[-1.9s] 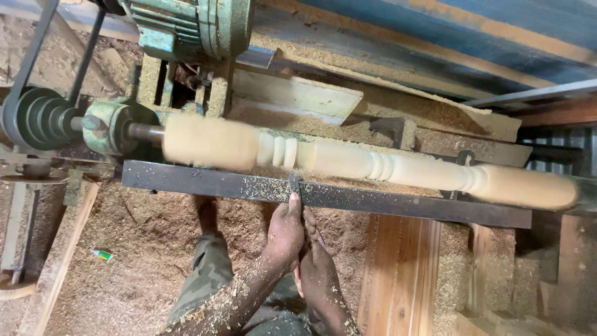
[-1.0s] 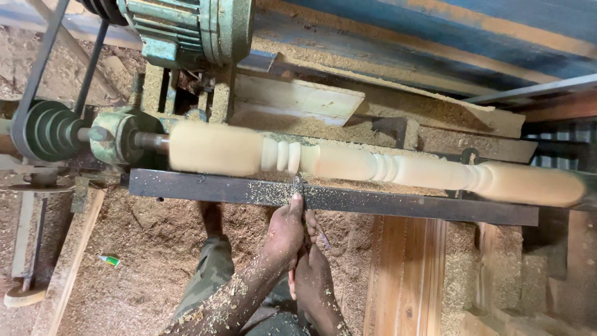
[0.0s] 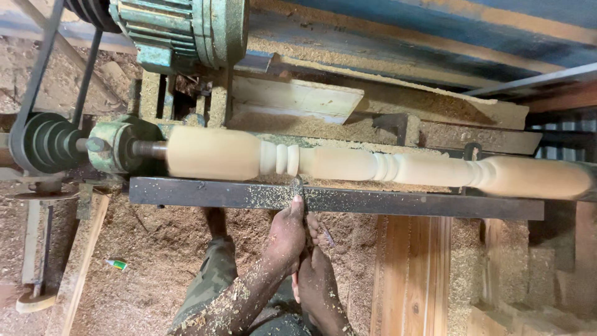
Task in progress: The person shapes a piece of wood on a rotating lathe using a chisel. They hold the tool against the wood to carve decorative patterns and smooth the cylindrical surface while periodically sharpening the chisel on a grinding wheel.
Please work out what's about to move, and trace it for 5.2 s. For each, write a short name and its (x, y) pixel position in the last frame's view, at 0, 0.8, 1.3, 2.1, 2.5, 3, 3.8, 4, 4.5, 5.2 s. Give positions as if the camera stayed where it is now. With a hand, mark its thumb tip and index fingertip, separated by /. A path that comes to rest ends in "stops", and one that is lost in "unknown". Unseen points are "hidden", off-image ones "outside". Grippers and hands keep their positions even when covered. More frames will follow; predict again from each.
right hand: (305, 241)/(291, 257) (306, 243)/(296, 256) (309, 235)/(296, 248) (298, 250)/(289, 257) (312, 236)/(303, 253) (313, 236)/(310, 257) (312, 239)/(305, 253) (310, 240)/(303, 251) (299, 245)/(286, 250) (309, 242)/(298, 250)

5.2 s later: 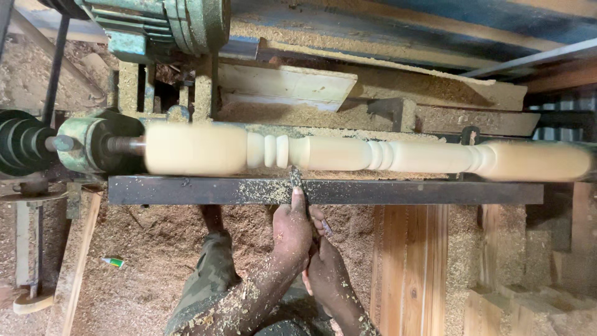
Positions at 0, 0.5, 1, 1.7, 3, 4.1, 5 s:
metal chisel with dark handle: (310, 233) (305, 234) (300, 239) (316, 234) (319, 249) (329, 251) (329, 248)
left hand: (295, 190)/(316, 215) (293, 193)/(312, 216) (299, 198)/(312, 217) (302, 193)/(321, 215) (317, 209)/(331, 235) (321, 207)/(337, 233) (316, 201)/(335, 226)
right hand: (308, 237)/(297, 245) (302, 239)/(290, 252) (293, 250)/(282, 252) (313, 235)/(302, 252) (314, 259)/(305, 257) (322, 259)/(316, 271) (326, 251)/(319, 268)

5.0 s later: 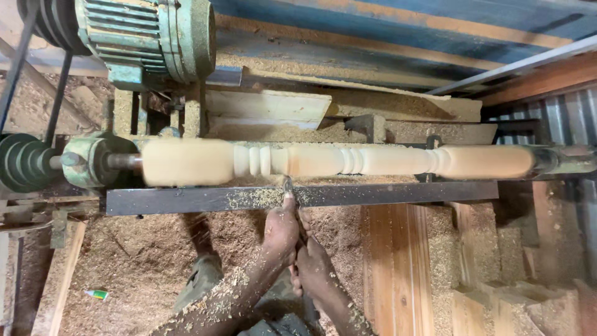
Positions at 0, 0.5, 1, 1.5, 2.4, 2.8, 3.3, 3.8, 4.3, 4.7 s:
metal chisel with dark handle: (300, 238) (284, 240) (295, 234) (301, 237) (298, 233) stops
left hand: (287, 199)/(305, 219) (282, 198)/(297, 216) (279, 194)/(300, 214) (284, 194)/(306, 215) (281, 193)/(300, 213) (278, 190)/(301, 210) (275, 191)/(301, 209) stops
right hand: (298, 241)/(293, 257) (280, 247)/(274, 254) (294, 236)/(288, 249) (298, 234)/(295, 254) (293, 234)/(289, 248) (294, 230)/(289, 242) (295, 228)/(297, 246) (294, 230)/(295, 248) (291, 229)/(289, 242) (292, 233)/(290, 249)

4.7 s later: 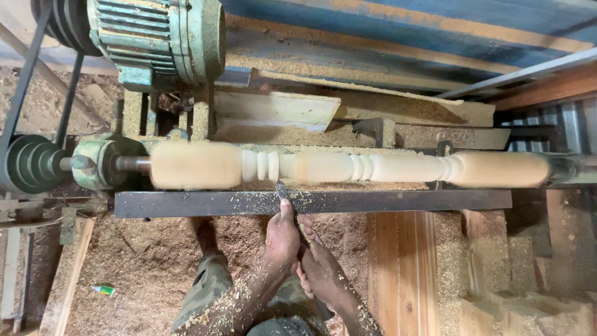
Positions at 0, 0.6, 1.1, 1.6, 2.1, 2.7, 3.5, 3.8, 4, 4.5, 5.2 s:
metal chisel with dark handle: (303, 241) (299, 242) (296, 244) (289, 251) (304, 255) (305, 257) (321, 257) (291, 252) (291, 249) (327, 250) (303, 256)
left hand: (282, 201)/(305, 220) (282, 200)/(304, 223) (284, 202)/(304, 226) (284, 207)/(301, 228) (304, 213)/(318, 231) (304, 214)/(321, 233) (309, 210)/(329, 233) (298, 207)/(312, 227) (298, 207)/(312, 228) (308, 202)/(331, 221) (300, 206)/(317, 229)
right hand: (300, 244)/(297, 261) (295, 245)/(291, 265) (293, 250)/(286, 265) (283, 259)/(276, 270) (299, 259)/(289, 266) (303, 261)/(294, 264) (322, 256)/(316, 259) (291, 252)/(286, 253) (288, 253)/(278, 260) (325, 248)/(321, 263) (303, 256)/(294, 269)

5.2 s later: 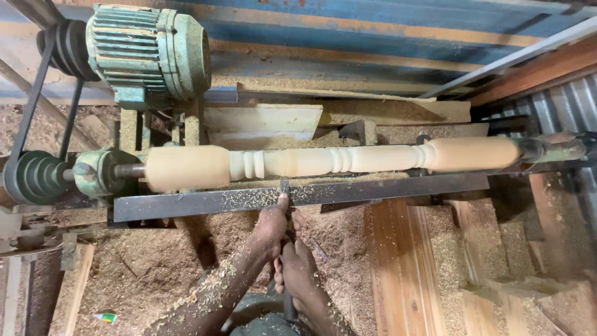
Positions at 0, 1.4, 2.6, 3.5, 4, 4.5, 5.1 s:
metal chisel with dark handle: (286, 241) (302, 240) (303, 244) (304, 237) (291, 239) (295, 239) (281, 241)
left hand: (280, 196)/(298, 216) (286, 195)/(304, 216) (289, 200)/(306, 216) (288, 196)/(309, 211) (287, 195)/(302, 214) (277, 194)/(300, 213) (274, 194)/(291, 213)
right hand: (285, 240)/(278, 253) (300, 239)/(296, 254) (301, 241)/(294, 251) (306, 239)/(300, 246) (291, 238)/(282, 249) (298, 236)/(293, 253) (281, 236)/(275, 250)

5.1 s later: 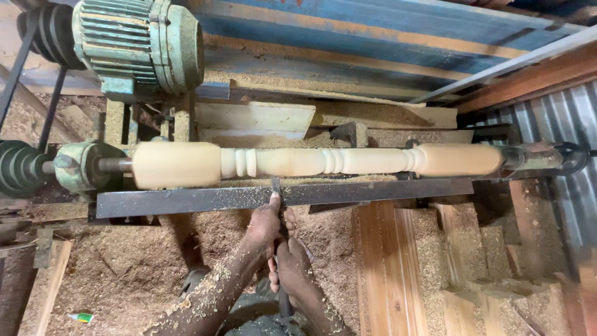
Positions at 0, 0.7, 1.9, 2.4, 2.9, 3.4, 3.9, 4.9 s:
metal chisel with dark handle: (279, 243) (298, 242) (294, 242) (294, 238) (297, 234) (273, 236) (313, 243) (405, 232)
left hand: (272, 196)/(289, 215) (299, 201)/(314, 218) (288, 200)/(302, 220) (284, 198)/(302, 212) (279, 194)/(302, 211) (276, 194)/(290, 214) (300, 201)/(316, 211) (396, 192)/(407, 204)
right hand: (279, 238)/(272, 252) (292, 248)/(285, 256) (294, 245)/(284, 255) (294, 238)/(285, 250) (298, 236)/(294, 251) (272, 239)/(263, 249) (317, 238)/(310, 253) (406, 235)/(402, 244)

